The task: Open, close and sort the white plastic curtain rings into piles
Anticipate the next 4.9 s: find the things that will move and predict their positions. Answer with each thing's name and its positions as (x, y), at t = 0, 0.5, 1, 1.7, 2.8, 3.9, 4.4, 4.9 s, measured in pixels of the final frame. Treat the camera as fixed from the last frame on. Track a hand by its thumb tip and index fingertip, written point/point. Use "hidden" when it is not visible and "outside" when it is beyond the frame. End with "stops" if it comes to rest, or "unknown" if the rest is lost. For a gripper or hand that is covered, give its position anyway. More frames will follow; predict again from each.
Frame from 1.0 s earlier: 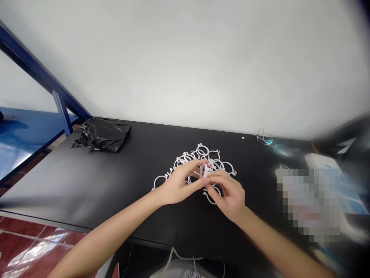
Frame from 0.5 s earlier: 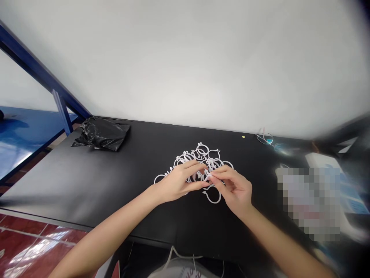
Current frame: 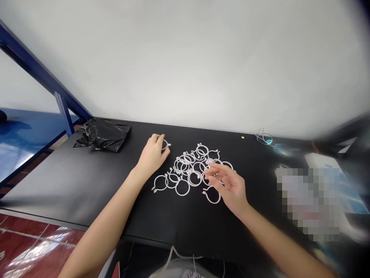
white plastic curtain ring: (161, 183) (161, 183) (154, 181) (202, 175) (161, 148) (157, 149) stops
white plastic curtain ring: hidden hidden hidden hidden hidden (191, 154) (204, 169) (201, 180)
left hand: (168, 145)/(166, 135) (160, 174)/(166, 170) (155, 174)/(157, 172) (205, 170)/(209, 163) (170, 149)/(166, 146) (189, 156)/(187, 160) (197, 167)/(195, 169) (202, 180)/(200, 184)
right hand: (210, 178)/(208, 165) (211, 175)/(209, 168) (211, 174)/(209, 171) (213, 179)/(208, 178) (214, 179)/(210, 176) (214, 177)/(210, 174) (211, 180)/(209, 179) (203, 187)/(200, 187)

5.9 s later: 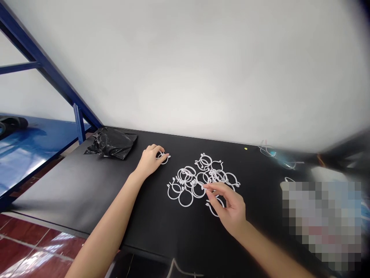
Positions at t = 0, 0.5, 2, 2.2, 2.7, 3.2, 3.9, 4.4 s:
white plastic curtain ring: (162, 158) (152, 163) stops
white plastic curtain ring: hidden hidden (215, 190) (212, 192) (209, 186) (209, 186) (165, 150) (156, 153)
left hand: (168, 154)/(164, 153) (183, 171)/(189, 167) (212, 197)/(216, 181) (209, 196)/(218, 181) (210, 197)/(214, 177) (206, 194)/(210, 181) (170, 153)/(168, 145) (163, 154)/(160, 148)
right hand: (210, 193)/(205, 188) (211, 191)/(206, 188) (208, 187)/(212, 186) (208, 187)/(212, 190) (216, 189)/(214, 181) (212, 188)/(210, 184) (216, 183)/(217, 174) (216, 181)/(216, 178)

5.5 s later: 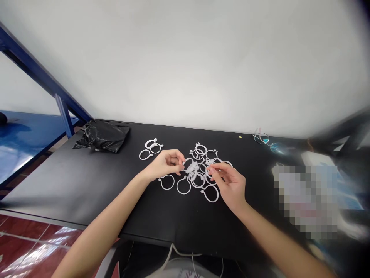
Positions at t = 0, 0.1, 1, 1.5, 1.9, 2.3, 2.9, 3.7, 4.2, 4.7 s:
white plastic curtain ring: (188, 164) (194, 168) (205, 172) (203, 176) (203, 176) (166, 145) (161, 155) stops
white plastic curtain ring: (167, 182) (167, 182) (167, 182) (167, 182) (167, 182) (167, 182) (168, 181) (196, 169) (200, 175) (199, 174)
left hand: (186, 168)/(183, 164) (190, 170)/(188, 166) (207, 181)/(210, 166) (205, 183)/(210, 171) (205, 182)/(210, 172) (169, 149)/(172, 139) (167, 177)/(174, 174) (199, 167)/(189, 168) (201, 178)/(204, 168) (197, 172)/(201, 165)
right hand: (211, 171)/(210, 168) (210, 171)/(208, 168) (209, 174)/(207, 168) (209, 176)/(206, 173) (209, 175)/(206, 175) (212, 172)/(212, 162) (211, 173)/(209, 167) (202, 180)/(199, 173) (206, 179)/(204, 177) (205, 178)/(203, 172)

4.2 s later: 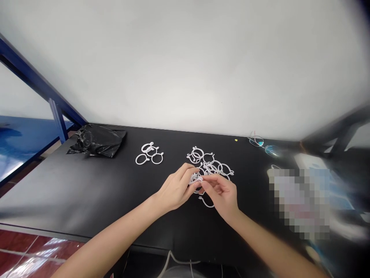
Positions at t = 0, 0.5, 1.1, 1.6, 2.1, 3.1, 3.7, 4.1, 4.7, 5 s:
white plastic curtain ring: (196, 179) (195, 178) (157, 155) (157, 157) (157, 157) (157, 157) hidden hidden hidden hidden
white plastic curtain ring: (179, 191) (179, 191) (179, 191) (179, 191) (178, 194) (194, 184) (157, 155) (147, 157) stops
white plastic curtain ring: hidden hidden hidden hidden hidden hidden (186, 174) (186, 174) (190, 169) (195, 175)
left hand: (198, 182)/(201, 172) (194, 176)/(198, 168) (159, 153)/(158, 149) (182, 185)/(174, 184) (184, 189)/(173, 183) (195, 180)/(193, 195) (164, 153)/(161, 155) (181, 166)/(184, 162) (187, 165)/(189, 165) (193, 173)/(192, 173)
right hand: (202, 183)/(200, 181) (202, 181)/(200, 176) (210, 173)/(208, 170) (210, 173)/(208, 172) (198, 185)/(196, 178) (195, 185)/(195, 190) (208, 169)/(204, 172) (208, 170)/(204, 171) (201, 181)/(200, 173) (200, 187)/(197, 181)

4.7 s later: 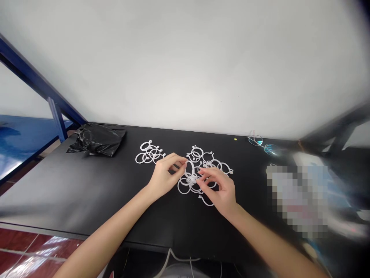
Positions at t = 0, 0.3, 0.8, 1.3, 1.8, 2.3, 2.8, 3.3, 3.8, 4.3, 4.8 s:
white plastic curtain ring: (190, 168) (195, 173) (195, 184) (158, 152) (154, 156) (154, 156) (154, 156) hidden hidden hidden hidden
white plastic curtain ring: hidden hidden hidden (186, 178) (186, 177) (190, 178) (191, 180) (162, 152) stops
left hand: (187, 164)/(188, 164) (192, 172)/(192, 171) (192, 182)/(195, 190) (167, 152)/(161, 153) (187, 176)/(190, 173) (193, 186)/(192, 173) (196, 191)/(196, 177) (164, 154)/(166, 147) (176, 162)/(178, 157) (188, 177)/(191, 179) (191, 178)/(196, 180)
right hand: (200, 179)/(199, 172) (199, 186)/(196, 179) (196, 191)/(192, 196) (198, 188)/(195, 180) (200, 185)/(195, 181) (202, 180)/(198, 175) (200, 182)/(196, 183) (202, 180)/(199, 174) (202, 181)/(198, 176) (198, 182)/(194, 175) (197, 189)/(192, 180)

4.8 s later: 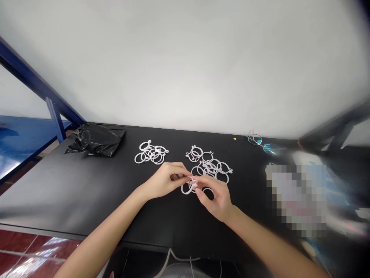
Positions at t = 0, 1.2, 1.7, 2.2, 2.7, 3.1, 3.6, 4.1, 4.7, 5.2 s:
white plastic curtain ring: (188, 186) (159, 157) stops
white plastic curtain ring: hidden (196, 184) (196, 185) (197, 178) (191, 170) (191, 180) (174, 166) (163, 159) (162, 171) (162, 171)
white plastic curtain ring: hidden hidden hidden hidden (196, 189) (196, 189) (196, 189) (193, 185) (198, 176) (203, 164)
white plastic curtain ring: hidden hidden (194, 192) (194, 192) (194, 192) (194, 192) (194, 192) (194, 192) (197, 183) (194, 187)
left hand: (191, 178)/(196, 180) (163, 155)/(164, 151) (196, 193)/(197, 177) (198, 178)/(199, 174) (193, 171)/(190, 165) (198, 188)/(193, 181) (187, 171)/(179, 161) (170, 157)/(168, 153) (193, 179)/(196, 172) (195, 179)/(195, 174)
right hand: (196, 189)/(191, 180) (201, 174)/(198, 172) (202, 173)/(199, 171) (204, 174)/(201, 173) (202, 178)/(198, 176) (198, 185)/(195, 186) (198, 178)/(195, 175) (199, 176)/(195, 179) (206, 173)/(202, 173) (208, 173)/(207, 171)

